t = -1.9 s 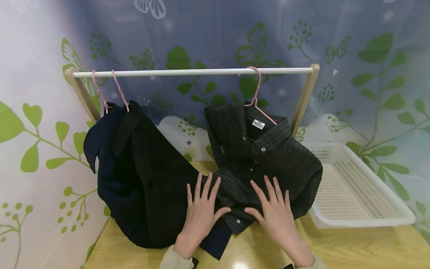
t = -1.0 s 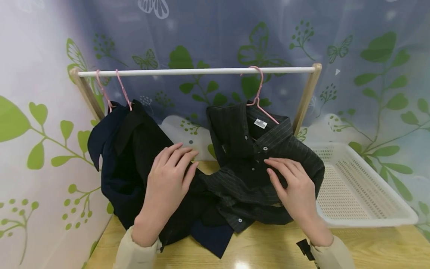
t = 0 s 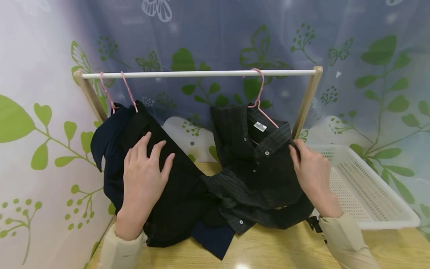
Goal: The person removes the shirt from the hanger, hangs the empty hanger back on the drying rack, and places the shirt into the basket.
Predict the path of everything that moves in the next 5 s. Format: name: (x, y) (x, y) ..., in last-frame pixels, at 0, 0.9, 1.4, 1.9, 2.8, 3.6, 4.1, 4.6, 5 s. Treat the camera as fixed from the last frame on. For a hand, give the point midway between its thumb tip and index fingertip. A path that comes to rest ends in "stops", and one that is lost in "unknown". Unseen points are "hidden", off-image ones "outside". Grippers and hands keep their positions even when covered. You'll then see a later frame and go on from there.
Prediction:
dark gray pinstriped shirt: (262, 170) (263, 169) (269, 176) (271, 190) (271, 201) (266, 200) stops
pink wire hanger: (257, 117) (270, 117) (278, 129) (275, 149) (267, 166) (258, 171) (254, 171) stops
left hand: (171, 148) (175, 149) (175, 149) (175, 150) (225, 164) (210, 175) (202, 177) (206, 182) (209, 183)
right hand: (287, 145) (305, 145) (311, 156) (307, 170) (302, 183) (298, 182) (295, 180) stops

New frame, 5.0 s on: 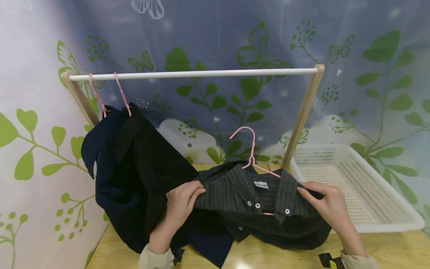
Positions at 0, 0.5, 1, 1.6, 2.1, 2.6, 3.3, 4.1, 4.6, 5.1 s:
pink wire hanger: (253, 176) (251, 176) (250, 177) (248, 178) (248, 177) (247, 178) (240, 181) (228, 178) stops
left hand: (206, 188) (206, 185) (206, 185) (208, 186) (212, 183) (218, 181) (227, 180) (216, 175) stops
right hand: (293, 185) (291, 186) (290, 186) (287, 187) (288, 186) (286, 187) (279, 190) (297, 179) (286, 174) (301, 175)

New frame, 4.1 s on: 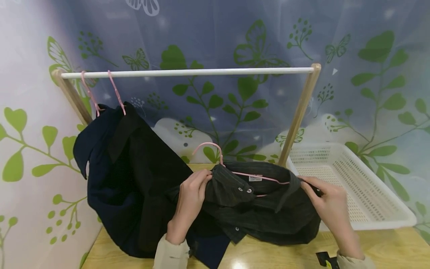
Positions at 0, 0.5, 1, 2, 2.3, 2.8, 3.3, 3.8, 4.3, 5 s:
dark gray pinstriped shirt: (254, 203) (254, 202) (255, 202) (253, 202) (253, 202) (252, 202) (251, 202) (254, 202) (262, 200) (256, 203)
pink wire hanger: (224, 178) (225, 177) (226, 178) (224, 171) (226, 172) (222, 171) (221, 170) (231, 169) (252, 157) (225, 173)
left hand: (212, 174) (214, 173) (215, 175) (205, 171) (208, 172) (204, 171) (203, 171) (202, 167) (194, 170) (209, 177)
right hand: (294, 178) (282, 173) (297, 174) (293, 181) (293, 182) (296, 183) (282, 181) (291, 180) (308, 176) (290, 179)

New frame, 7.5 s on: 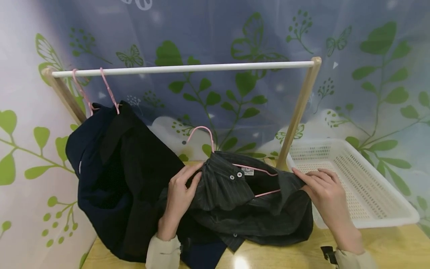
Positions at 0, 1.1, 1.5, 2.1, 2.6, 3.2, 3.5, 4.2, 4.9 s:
left hand: (203, 166) (205, 170) (203, 169) (200, 169) (199, 171) (197, 174) (193, 171) (194, 165) (199, 166)

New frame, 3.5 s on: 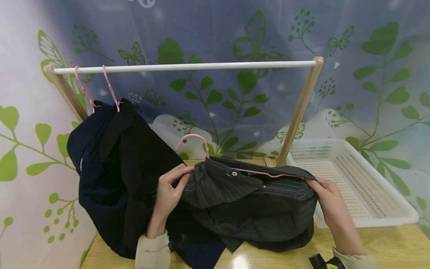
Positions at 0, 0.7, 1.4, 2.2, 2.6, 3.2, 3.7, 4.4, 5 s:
dark gray pinstriped shirt: (249, 203) (246, 200) (245, 202) (240, 210) (240, 211) (241, 212) (240, 212) (234, 205) (237, 209)
pink wire hanger: (211, 171) (211, 162) (216, 162) (229, 175) (230, 177) (234, 178) (246, 174) (307, 164) (327, 152)
left hand: (194, 169) (195, 164) (200, 165) (210, 172) (210, 172) (211, 173) (210, 175) (184, 162) (190, 163)
right hand: (297, 178) (287, 174) (288, 178) (261, 178) (262, 180) (268, 181) (279, 178) (344, 175) (367, 167)

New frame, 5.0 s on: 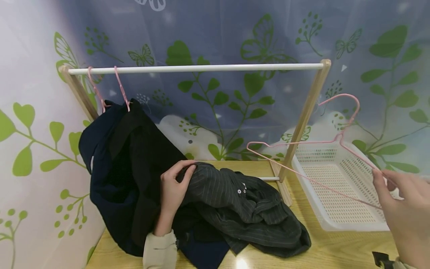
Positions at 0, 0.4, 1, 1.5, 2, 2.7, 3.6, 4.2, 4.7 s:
dark gray pinstriped shirt: (242, 209) (243, 210) (242, 210) (244, 210) (245, 210) (246, 213) (245, 215) (245, 214) (250, 215)
pink wire hanger: (333, 155) (311, 137) (287, 110) (272, 117) (270, 116) (264, 116) stops
left hand: (196, 162) (199, 163) (200, 164) (202, 165) (204, 165) (227, 173) (240, 199) (205, 184) (233, 188)
right hand: (374, 169) (349, 148) (315, 124) (301, 128) (299, 133) (291, 152) (246, 212) (271, 219) (272, 228)

